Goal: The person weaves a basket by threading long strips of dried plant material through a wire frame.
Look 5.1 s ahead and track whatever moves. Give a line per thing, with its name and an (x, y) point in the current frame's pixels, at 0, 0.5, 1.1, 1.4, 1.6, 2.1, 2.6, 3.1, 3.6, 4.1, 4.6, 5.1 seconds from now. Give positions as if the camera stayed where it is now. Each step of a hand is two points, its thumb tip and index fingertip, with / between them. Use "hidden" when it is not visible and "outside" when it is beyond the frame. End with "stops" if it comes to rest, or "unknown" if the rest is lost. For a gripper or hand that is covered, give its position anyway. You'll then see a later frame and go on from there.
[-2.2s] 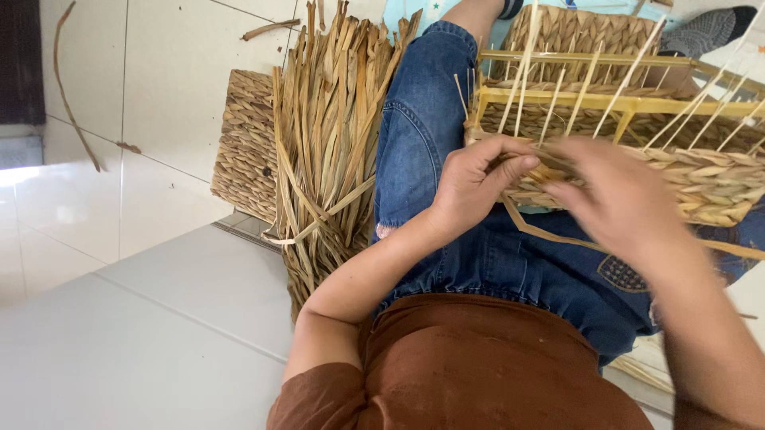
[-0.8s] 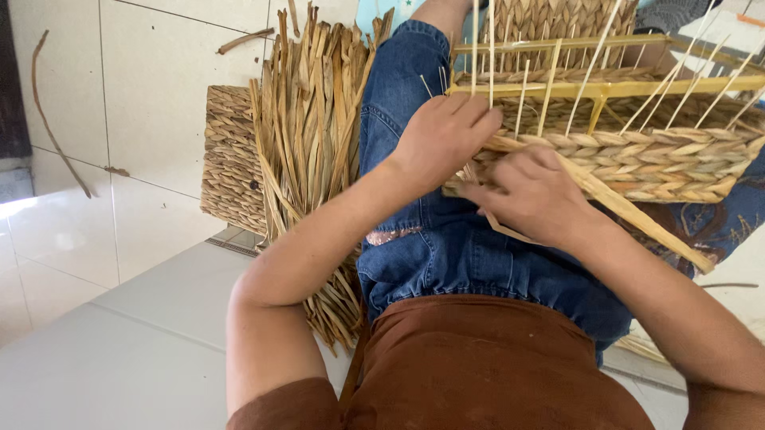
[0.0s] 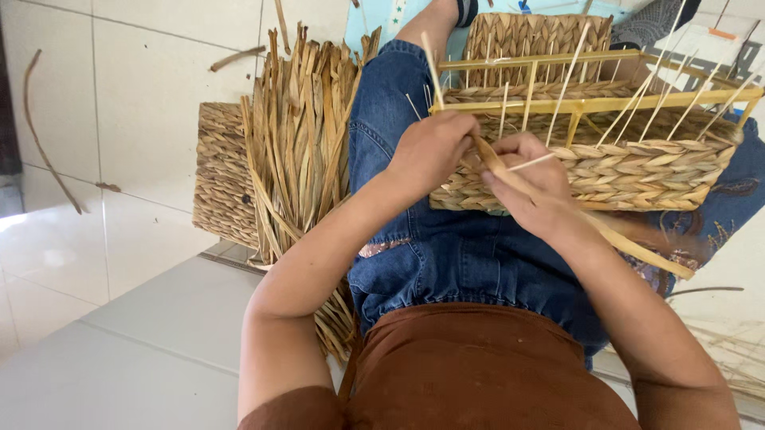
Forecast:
wide pale dried plant strip: (598, 227) (524, 184) (539, 158) (621, 136) (611, 205) (670, 192) (553, 152) (561, 153) (686, 222) (685, 239) (702, 245) (655, 138)
thin brown dried plant strip: (628, 231) (649, 144) (708, 200) (651, 104) (635, 175) (550, 236) (561, 228) (715, 173) (670, 108) (708, 142) (700, 162) (694, 226)
left hand: (470, 140)/(470, 133) (476, 150)/(471, 147) (488, 168)/(498, 148) (491, 145)/(496, 136) (492, 156)/(500, 145) (496, 142)/(498, 136) (507, 130)/(506, 103) (515, 151)/(521, 135) (518, 151)/(523, 136) (513, 150)/(523, 140) (522, 145)/(532, 135) (536, 142)/(533, 134)
right hand: (483, 174)/(480, 169) (537, 148)/(548, 129) (545, 167)/(560, 163) (505, 181)/(511, 174) (512, 135)/(498, 129) (560, 154)/(572, 130) (571, 160)/(580, 175) (591, 130)/(602, 128) (531, 144)/(528, 128) (575, 153)/(587, 136) (560, 177)/(577, 158) (555, 143)/(559, 135)

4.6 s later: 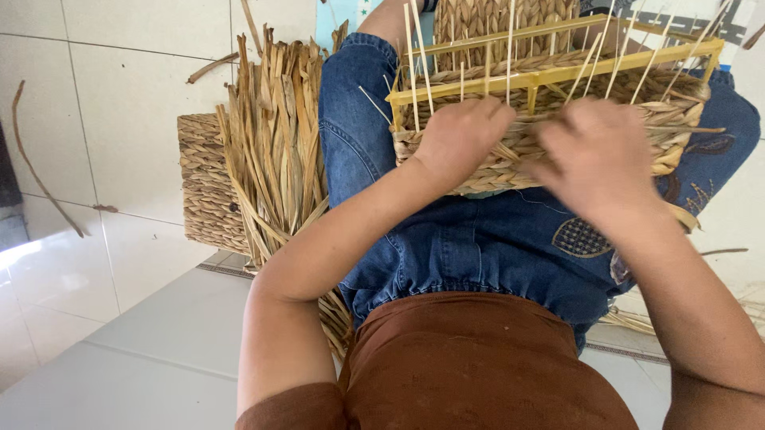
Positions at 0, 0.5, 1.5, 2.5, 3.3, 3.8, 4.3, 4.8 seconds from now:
wide pale dried plant strip: (679, 214) (623, 109) (703, 154) (672, 183) (547, 154) (551, 168) (547, 163) (555, 173)
thin brown dried plant strip: (669, 129) (667, 195) (560, 211) (637, 65) (518, 40) (498, 86) (554, 100) (569, 98)
left hand: (494, 129)/(502, 118) (506, 124)/(502, 116) (518, 114)/(518, 100) (521, 119)/(515, 111) (503, 117)/(509, 108) (517, 119)/(511, 113) (515, 119)/(511, 111) (518, 122)/(516, 115)
right hand: (531, 158)/(546, 137) (523, 124)/(527, 115) (571, 146)/(584, 149) (557, 205)/(572, 202) (544, 93)/(538, 89) (549, 104)/(550, 95) (578, 107)/(581, 103) (610, 119)/(606, 115)

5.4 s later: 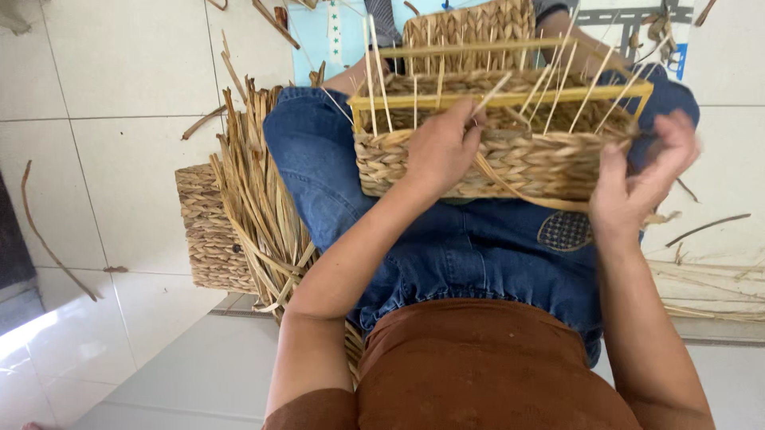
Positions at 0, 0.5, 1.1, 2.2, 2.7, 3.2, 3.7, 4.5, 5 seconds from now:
wide pale dried plant strip: (532, 197) (526, 190) (530, 192) (662, 154) (602, 57) (542, 132) (629, 132) (649, 137) (630, 156)
thin brown dried plant strip: (516, 117) (520, 109) (582, 108) hidden hidden (573, 205) (575, 163) (578, 92) (636, 109)
left hand: (479, 126)/(477, 117) (470, 119)/(469, 109) (470, 120)/(469, 112) (496, 137)/(494, 133) (483, 121)/(480, 110) (501, 119)/(492, 120) (504, 114)/(502, 113) (507, 126)/(503, 117) (514, 119)/(516, 113)
right hand: (607, 149)/(651, 122) (587, 128)/(590, 135) (583, 141)/(582, 147) (538, 123)/(548, 125) (513, 124)/(509, 137) (561, 134)/(569, 136) (501, 164)/(513, 152) (529, 125)/(526, 121) (536, 130)/(541, 117)

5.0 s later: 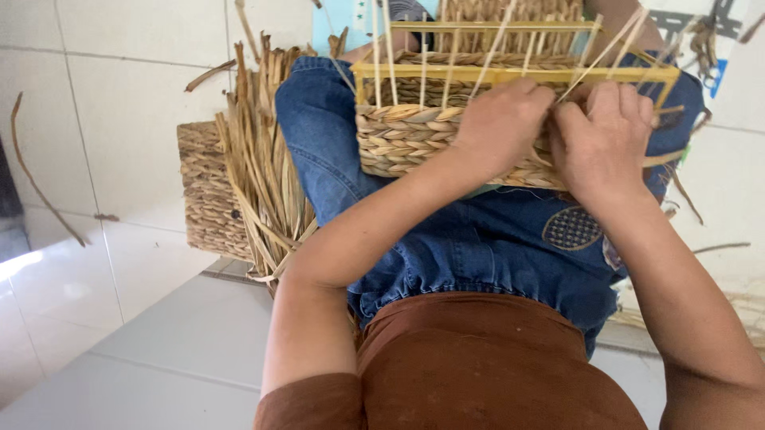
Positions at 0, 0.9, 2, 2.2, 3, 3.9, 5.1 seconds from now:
wide pale dried plant strip: (657, 158) (563, 163) (563, 163) (563, 163) (563, 163) (544, 142) (650, 182)
thin brown dried plant strip: (667, 110) (587, 128) (585, 141) (585, 141) (585, 141) (549, 124) hidden
long tan dried plant strip: hidden (226, 159) (461, 172) (509, 196) (548, 184) (549, 147) (654, 152)
left hand: (536, 113)/(538, 107) (239, 187)/(236, 192) (386, 140)/(392, 130) (488, 167)/(506, 161) (525, 171)/(532, 163) (524, 129)/(530, 130) (534, 94)/(544, 67)
right hand: (559, 126)/(565, 112) (610, 160)/(624, 148) (671, 177)/(677, 163) (660, 167)/(671, 146) (670, 158)/(670, 146) (558, 156)/(559, 150) (533, 130)/(546, 125)

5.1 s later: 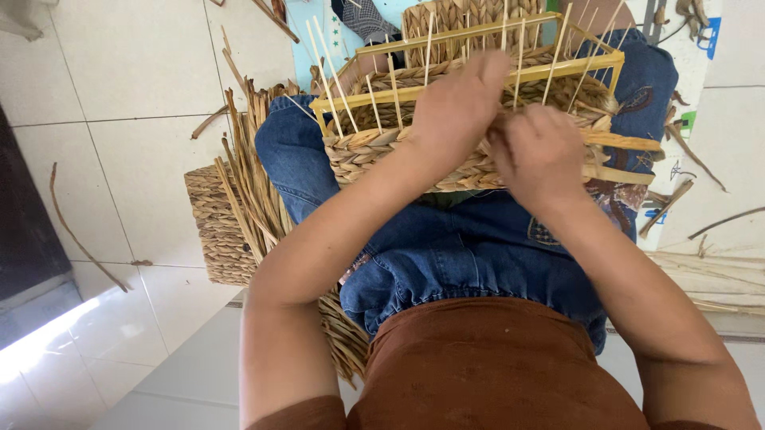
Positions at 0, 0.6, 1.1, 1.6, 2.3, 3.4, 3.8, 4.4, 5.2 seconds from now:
woven basket with yellow wire frame: (469, 110) (462, 109) (461, 108) (463, 109) (460, 110) (452, 111) (452, 114) (449, 110) (454, 107)
wide pale dried plant strip: (612, 174) (524, 124) (590, 118) (638, 124) (632, 124) (561, 196) (514, 209) (598, 165) (574, 158)
long tan dried plant strip: (616, 141) (627, 148) (636, 153) (667, 175) (535, 137) (549, 123) (561, 79) (686, 110) (733, 183)
left hand: (488, 97)/(493, 70) (493, 123)/(493, 117) (497, 124)/(494, 114) (497, 112)/(502, 107) (514, 129)/(529, 109) (508, 135)/(523, 104) (517, 106)/(516, 99) (519, 108)/(524, 100) (533, 113)/(528, 108)
right hand: (492, 134)/(501, 129) (542, 133)/(559, 135) (523, 117)/(519, 98) (564, 128)/(553, 112) (548, 149)/(562, 137) (536, 123)/(530, 125) (521, 171)/(516, 157) (673, 140)/(703, 99) (573, 115)/(578, 111)

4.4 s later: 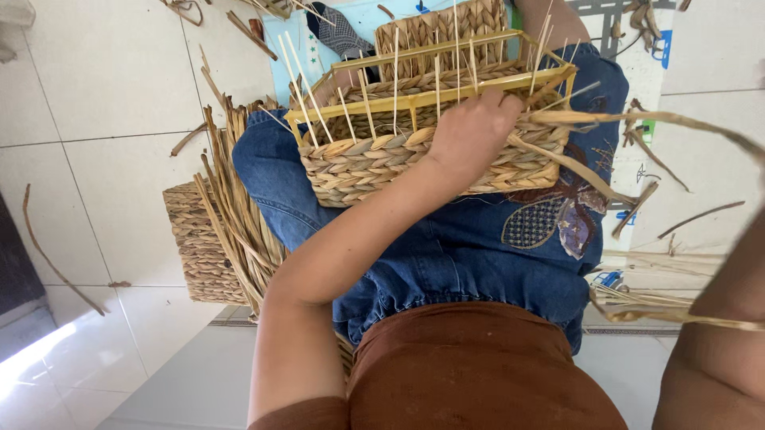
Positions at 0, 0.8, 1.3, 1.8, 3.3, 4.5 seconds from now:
wide pale dried plant strip: (580, 171) (556, 164) (533, 145) (569, 178) (575, 123) (602, 147)
long tan dried plant strip: (657, 117) (703, 186) (702, 188) (679, 318) (542, 142) (565, 33)
left hand: (501, 118)/(505, 111) (513, 123)/(508, 119) (507, 110)/(520, 82) (521, 122)/(523, 113) (540, 115)/(534, 112) (545, 107)/(546, 94)
right hand: (648, 145)/(674, 106) (551, 124)/(557, 120) (556, 138)/(562, 132) (583, 134)/(568, 135) (553, 161)/(568, 139) (569, 87)/(569, 83)

